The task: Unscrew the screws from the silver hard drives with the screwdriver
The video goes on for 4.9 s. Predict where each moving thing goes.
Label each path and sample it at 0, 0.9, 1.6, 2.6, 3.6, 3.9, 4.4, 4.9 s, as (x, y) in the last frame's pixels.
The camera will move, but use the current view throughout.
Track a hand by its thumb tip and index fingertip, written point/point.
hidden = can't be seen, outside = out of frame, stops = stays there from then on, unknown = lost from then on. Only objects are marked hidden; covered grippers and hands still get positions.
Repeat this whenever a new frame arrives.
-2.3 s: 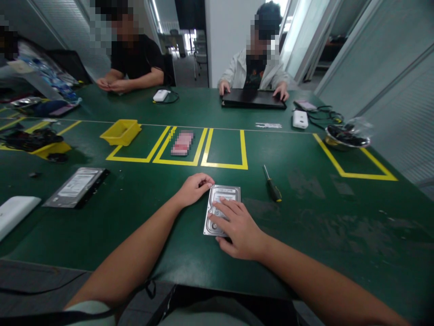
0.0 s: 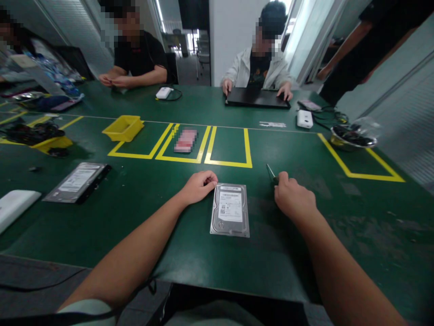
green and yellow screwdriver: (275, 179) (290, 131) (268, 143) (249, 150) (236, 157) (232, 159) (227, 162) (225, 163)
right hand: (277, 185)/(280, 183) (301, 117)/(300, 107) (267, 133)/(269, 124) (246, 143)/(244, 136) (233, 151)/(231, 146) (230, 154)/(230, 149) (225, 158)/(225, 155) (224, 159)/(222, 154)

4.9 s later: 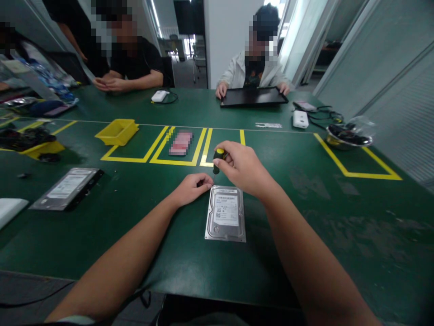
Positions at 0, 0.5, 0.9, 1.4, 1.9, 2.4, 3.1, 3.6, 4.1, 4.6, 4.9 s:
right hand: (217, 161)/(214, 156) (217, 162)/(211, 153) (205, 165)/(199, 152) (209, 162)/(199, 152) (206, 162)/(199, 156) (211, 166)/(202, 162) (215, 161)/(205, 158) (212, 161)/(208, 160) (211, 160)/(208, 160) (211, 162)/(207, 159) (216, 159)/(206, 157)

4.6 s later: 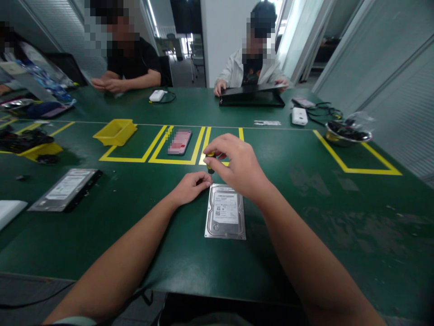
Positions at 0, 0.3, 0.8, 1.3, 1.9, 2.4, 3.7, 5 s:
right hand: (208, 159)/(205, 156) (214, 156)/(204, 155) (210, 159)/(206, 158) (218, 158)/(199, 155) (209, 156)/(207, 149) (208, 157)/(206, 150) (218, 157)/(200, 154) (210, 156)/(207, 153)

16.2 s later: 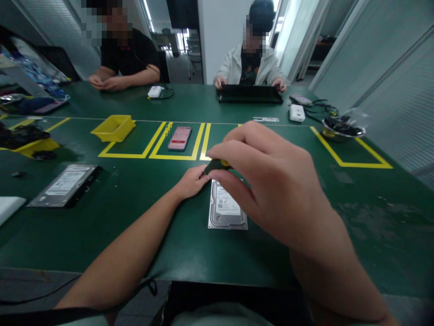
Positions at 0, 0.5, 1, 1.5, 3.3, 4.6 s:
green and yellow screwdriver: (214, 167) (271, 173) (265, 176) (279, 174) (282, 181) (282, 181)
right hand: (220, 170)/(213, 166) (272, 176)/(273, 174) (266, 182)/(267, 176) (280, 184)/(280, 176) (392, 185)/(402, 200) (379, 195)/(378, 196)

